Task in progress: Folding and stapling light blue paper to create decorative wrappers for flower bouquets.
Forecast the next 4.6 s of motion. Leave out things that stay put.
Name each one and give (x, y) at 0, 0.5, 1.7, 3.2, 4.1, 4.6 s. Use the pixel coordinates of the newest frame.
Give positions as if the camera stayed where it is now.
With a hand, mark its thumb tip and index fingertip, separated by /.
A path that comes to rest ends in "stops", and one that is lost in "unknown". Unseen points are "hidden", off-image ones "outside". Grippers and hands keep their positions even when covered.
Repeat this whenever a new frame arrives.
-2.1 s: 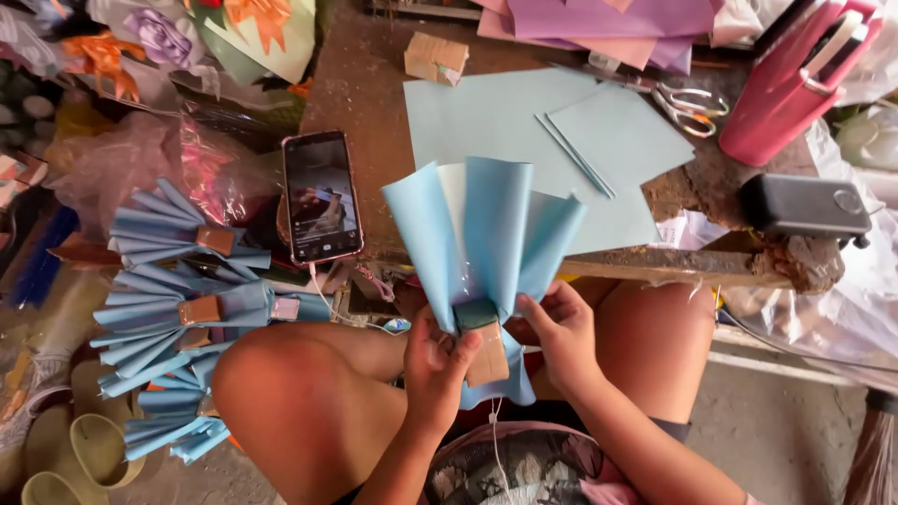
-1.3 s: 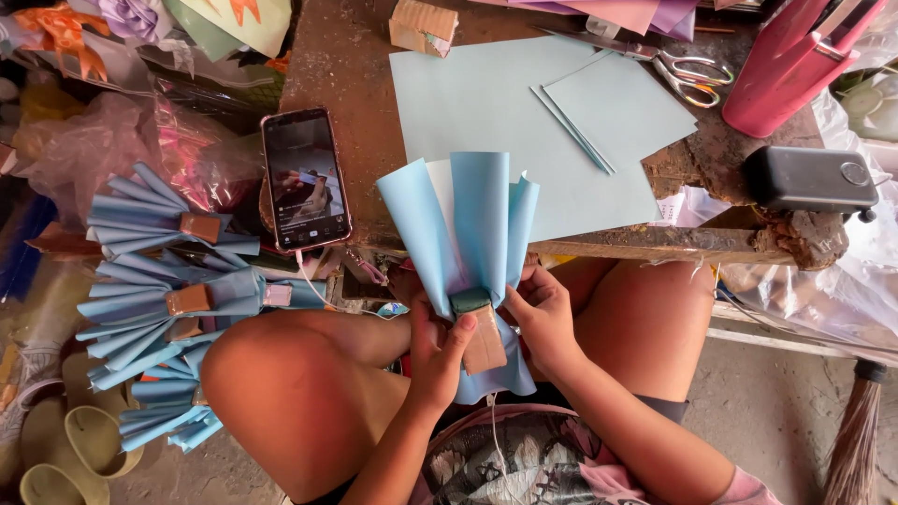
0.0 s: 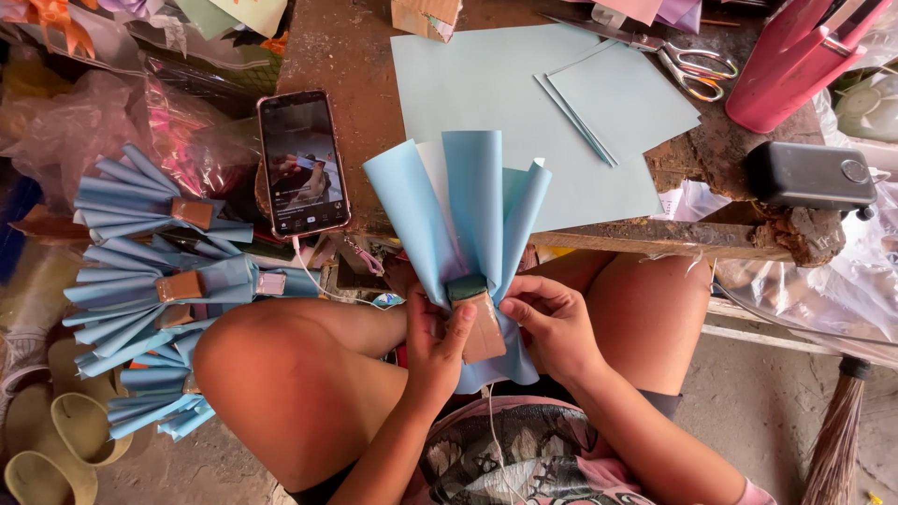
light blue paper bouquet wrapper with cardboard base: (464, 254) (465, 257) (440, 311) (491, 300) (493, 270) (523, 252)
left hand: (472, 307)/(448, 285) (476, 317)/(449, 283) (388, 321)/(433, 245) (441, 233)/(483, 224) (456, 197)/(445, 152) (487, 235)/(493, 135)
right hand: (492, 302)/(497, 287) (496, 303)/(503, 300) (496, 369)/(521, 321) (539, 350)/(571, 307) (549, 330)/(570, 294) (562, 318)/(586, 285)

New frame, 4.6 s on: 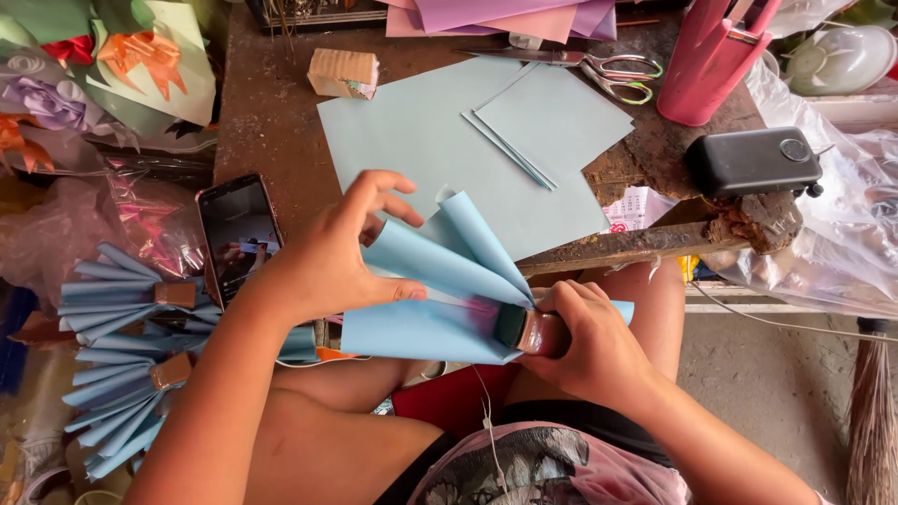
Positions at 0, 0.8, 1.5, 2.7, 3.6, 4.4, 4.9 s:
light blue paper bouquet wrapper with cardboard base: (470, 302) (499, 272) (588, 196) (581, 161) (586, 173) (612, 164) (609, 163)
strip of clear tape: hidden hidden hidden (680, 168) (707, 137) (726, 134) (732, 131)
left hand: (423, 298)/(410, 199) (335, 207)/(352, 162) (735, 26)/(694, 20) (602, 290)/(605, 306) (624, 225)/(594, 222) (604, 255)/(598, 247) (614, 251)/(614, 245)
right hand: (528, 355)/(545, 319) (551, 341)/(587, 297) (593, 251)/(643, 226) (600, 246)/(651, 211) (608, 272)/(651, 236) (641, 265)/(687, 224) (642, 265)/(685, 226)

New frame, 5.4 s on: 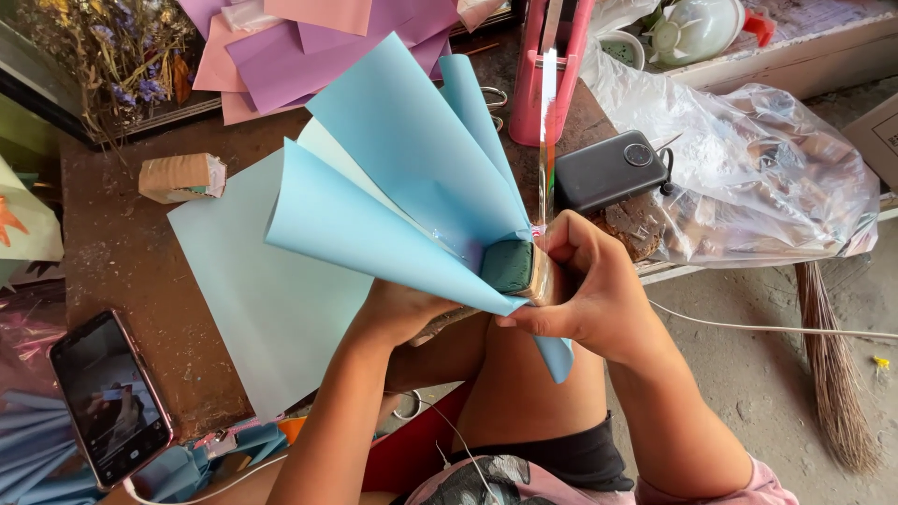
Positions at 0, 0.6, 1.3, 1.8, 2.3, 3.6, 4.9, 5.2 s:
light blue paper bouquet wrapper with cardboard base: (446, 217) (445, 229) (464, 214) (585, 167) (349, 263) (171, 502) (274, 491) (282, 477)
left hand: (469, 290)/(467, 291) (506, 139)/(526, 126) (519, 161)/(512, 168) (404, 293)/(392, 297) (432, 456)/(420, 478) outside outside/(274, 501) outside/(249, 466)
right hand: (505, 320)/(547, 262) (493, 324)/(535, 264) (513, 324)/(574, 277) (569, 266)/(617, 233) (415, 350)/(470, 289) (330, 488)/(347, 491) (463, 377)/(354, 359) (322, 485)/(338, 442)

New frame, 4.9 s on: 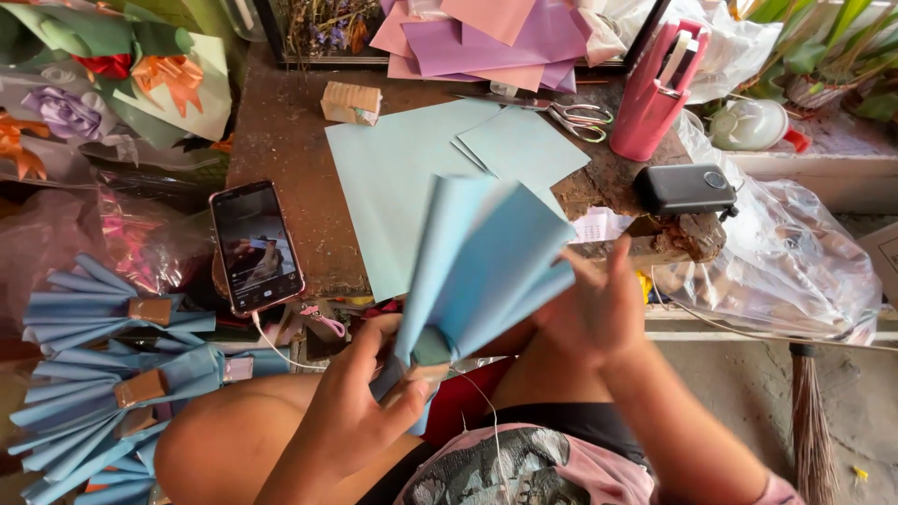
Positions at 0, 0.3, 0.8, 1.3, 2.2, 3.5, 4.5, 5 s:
light blue paper bouquet wrapper with cardboard base: (456, 297) (460, 293) (479, 315) (406, 307) (416, 244) (543, 111) stops
small light blue paper sheet: (523, 150) (523, 150) (523, 150) (523, 150) (523, 150) (439, 177) (408, 208) (429, 218)
stack of small light blue paper squares: (518, 153) (518, 153) (518, 153) (518, 153) (518, 153) (433, 180) (423, 194) (423, 194)
left hand: (415, 383)/(414, 335) (454, 379)/(412, 295) (455, 395)/(456, 338) (424, 377)/(398, 331) (310, 350)/(212, 316) (279, 333)/(273, 322) (420, 253)/(425, 224) (416, 235)/(427, 200)
right hand: (625, 242)/(516, 234) (460, 330)/(465, 312) (513, 279)/(543, 260) (442, 382)/(439, 338) (457, 308)/(457, 276) (459, 217)/(453, 217) (432, 228)/(435, 225) (444, 242)/(439, 222)

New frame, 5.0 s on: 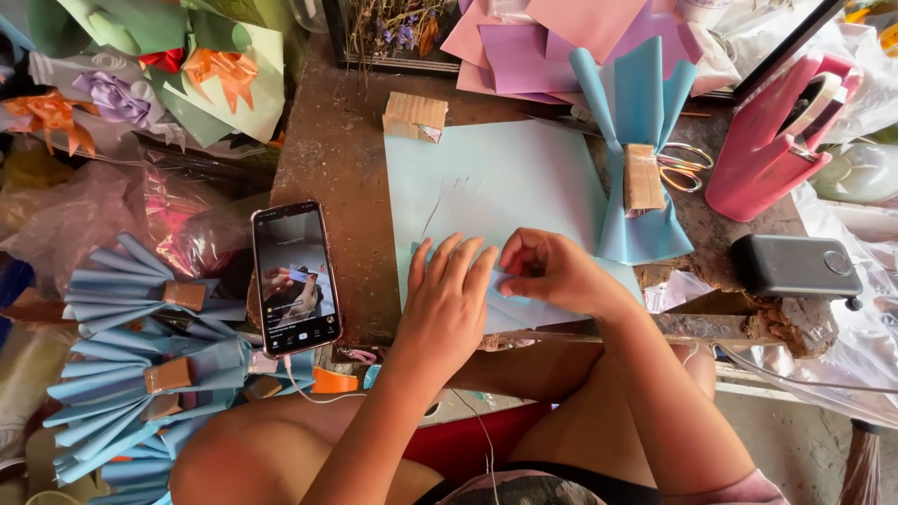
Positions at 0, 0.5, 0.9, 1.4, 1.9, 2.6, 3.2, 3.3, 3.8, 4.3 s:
small light blue paper sheet: (491, 267) (497, 256) (494, 265) (475, 262) (447, 364) (493, 384) (527, 393) (525, 387) (471, 356) (458, 347)
left hand: (476, 287)/(494, 251) (474, 278)/(492, 261) (474, 263)/(477, 256) (505, 321)/(477, 259) (457, 393)/(465, 390) (495, 464)/(478, 379) (504, 429)/(503, 420) (504, 430)/(503, 420) (474, 398)/(476, 387) (468, 388)/(471, 381)
right hand: (503, 293)/(500, 269) (509, 251)/(507, 244) (511, 282)/(504, 260) (508, 308)/(521, 316) (521, 397)/(544, 322) (516, 415)/(533, 423) (504, 441)/(518, 364) (504, 425)/(515, 368) (641, 159)/(643, 178) (627, 175)/(662, 172)

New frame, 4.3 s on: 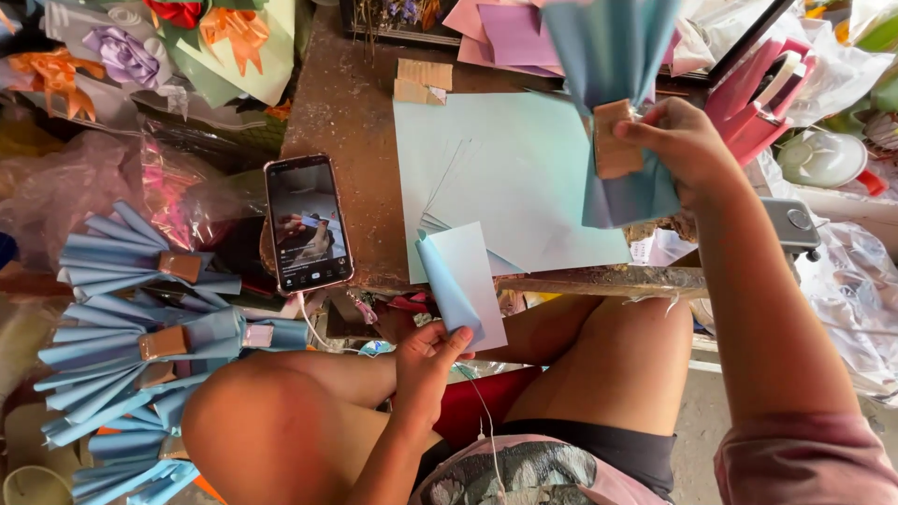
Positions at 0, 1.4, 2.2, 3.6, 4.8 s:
light blue paper bouquet wrapper with cardboard base: (617, 101) (502, 307) (502, 305) (506, 302) (519, 308)
left hand: (468, 331)/(470, 327) (469, 338)/(470, 345) (470, 336)/(465, 350) (490, 356)/(476, 346) (488, 369)/(483, 376)
right hand: (616, 131)/(647, 129) (505, 369)/(511, 329) (507, 364)/(519, 340) (505, 364)/(512, 318) (524, 389)/(529, 323)

